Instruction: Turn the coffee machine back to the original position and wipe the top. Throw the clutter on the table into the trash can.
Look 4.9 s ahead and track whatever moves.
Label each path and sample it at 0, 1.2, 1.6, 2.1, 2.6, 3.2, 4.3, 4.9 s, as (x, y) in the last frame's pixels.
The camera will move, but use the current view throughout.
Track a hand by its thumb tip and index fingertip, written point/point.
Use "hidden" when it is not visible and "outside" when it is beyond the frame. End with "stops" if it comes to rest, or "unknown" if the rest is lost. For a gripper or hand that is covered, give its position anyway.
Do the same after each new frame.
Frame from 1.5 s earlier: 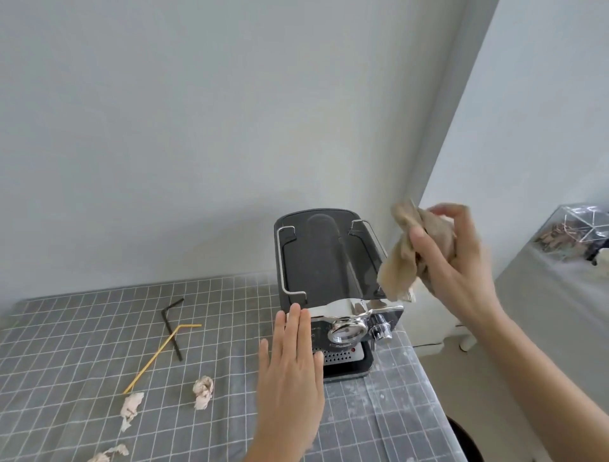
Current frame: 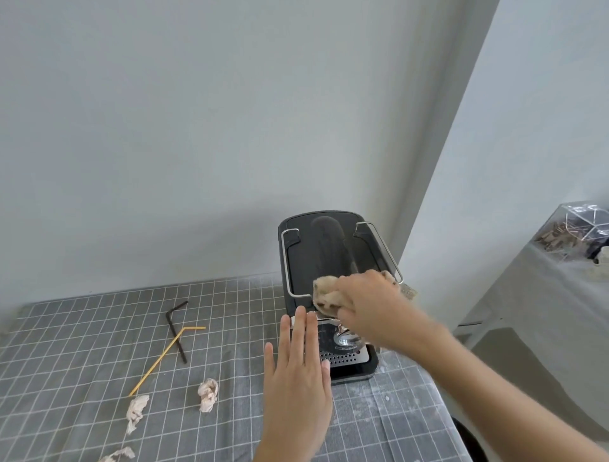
beige cloth: (330, 294) (382, 278) (407, 303) (389, 344) (385, 454) (381, 420) stops
yellow bendy straw: (165, 352) (165, 352) (165, 352) (165, 352) (165, 352) (165, 352) (165, 352) (169, 339)
crumpled white tissue: (136, 412) (136, 412) (136, 412) (136, 412) (136, 412) (136, 412) (136, 390) hidden
left hand: (323, 362)/(310, 322) (320, 397)/(309, 329) (321, 372)/(310, 314) (319, 368)/(305, 311) (325, 437)/(309, 387) outside/(102, 439) (141, 388)/(137, 388) (153, 361)/(152, 366)
right hand: (340, 301)/(338, 312) (361, 305)/(364, 284) (402, 319)/(404, 331) (411, 350)/(403, 336) (368, 428)/(365, 409) (203, 415)/(200, 388) (206, 352)/(196, 361) (183, 356)/(195, 349)

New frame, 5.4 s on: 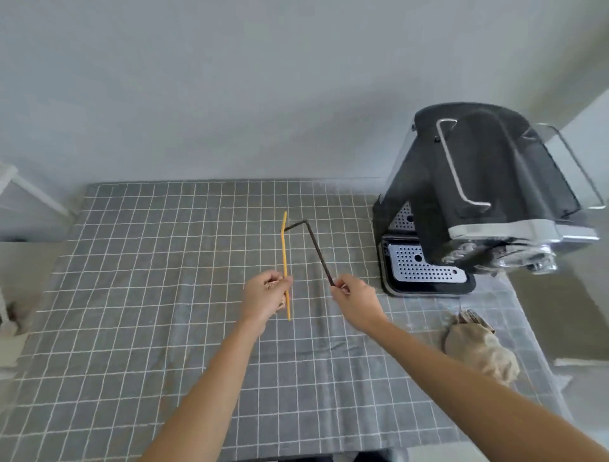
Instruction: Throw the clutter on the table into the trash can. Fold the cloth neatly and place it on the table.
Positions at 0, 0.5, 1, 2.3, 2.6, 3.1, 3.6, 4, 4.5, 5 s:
beige cloth: (480, 347) (480, 347) (480, 347) (495, 363) (485, 364) (421, 385) (391, 379) (398, 384) (489, 360) (459, 316)
yellow bendy straw: (285, 264) (535, 366) (587, 370) hidden hidden hidden hidden hidden hidden hidden
dark brown bendy straw: (315, 244) (592, 358) outside hidden hidden hidden hidden hidden hidden hidden
left hand: (290, 279)/(289, 284) (543, 387)/(534, 379) (595, 391)/(583, 385) (537, 382)/(510, 346) (490, 384)/(483, 384) (452, 370)/(446, 380) (358, 394)/(354, 389) (360, 399)/(355, 399) (417, 390)/(397, 367) (394, 292)/(396, 288)
right hand: (334, 286)/(335, 292) (607, 418)/(607, 429) outside (563, 373)/(559, 373) (514, 385)/(514, 383) (438, 386)/(428, 335) (416, 342)/(416, 328) (447, 350)/(442, 351) outside (594, 285)/(598, 283)

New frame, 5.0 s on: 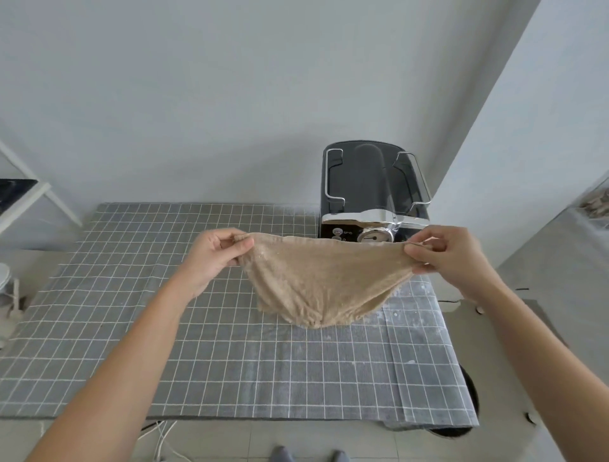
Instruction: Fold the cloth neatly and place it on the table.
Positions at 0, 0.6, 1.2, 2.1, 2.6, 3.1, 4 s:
beige cloth: (324, 278) (317, 362) (320, 349) (279, 340) (280, 354) (370, 353) (412, 362)
left hand: (254, 244)/(259, 244) (251, 415)/(246, 409) (323, 309)/(323, 291) (236, 303)/(257, 302) (305, 325)/(295, 324) (391, 321)/(385, 314) (393, 371)/(381, 333)
right hand: (406, 250)/(408, 249) (395, 411)/(403, 414) (381, 370)/(390, 366) (259, 381)/(272, 359) (314, 382)/(305, 377) (407, 379)/(403, 381) (423, 368)/(438, 347)

